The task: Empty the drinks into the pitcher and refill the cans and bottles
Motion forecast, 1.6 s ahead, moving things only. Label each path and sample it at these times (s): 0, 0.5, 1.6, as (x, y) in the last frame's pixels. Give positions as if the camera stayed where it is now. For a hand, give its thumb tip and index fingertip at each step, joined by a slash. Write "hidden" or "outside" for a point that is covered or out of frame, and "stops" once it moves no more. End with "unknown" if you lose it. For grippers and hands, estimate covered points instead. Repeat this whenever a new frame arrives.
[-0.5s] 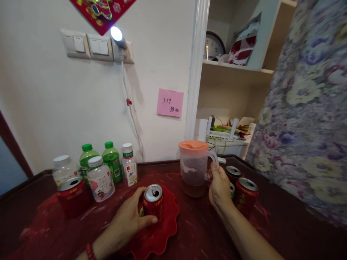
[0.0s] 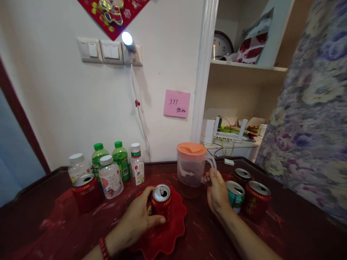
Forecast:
right hand: (212, 168)/(208, 176) (214, 169)/(213, 168) (162, 221)/(167, 181)

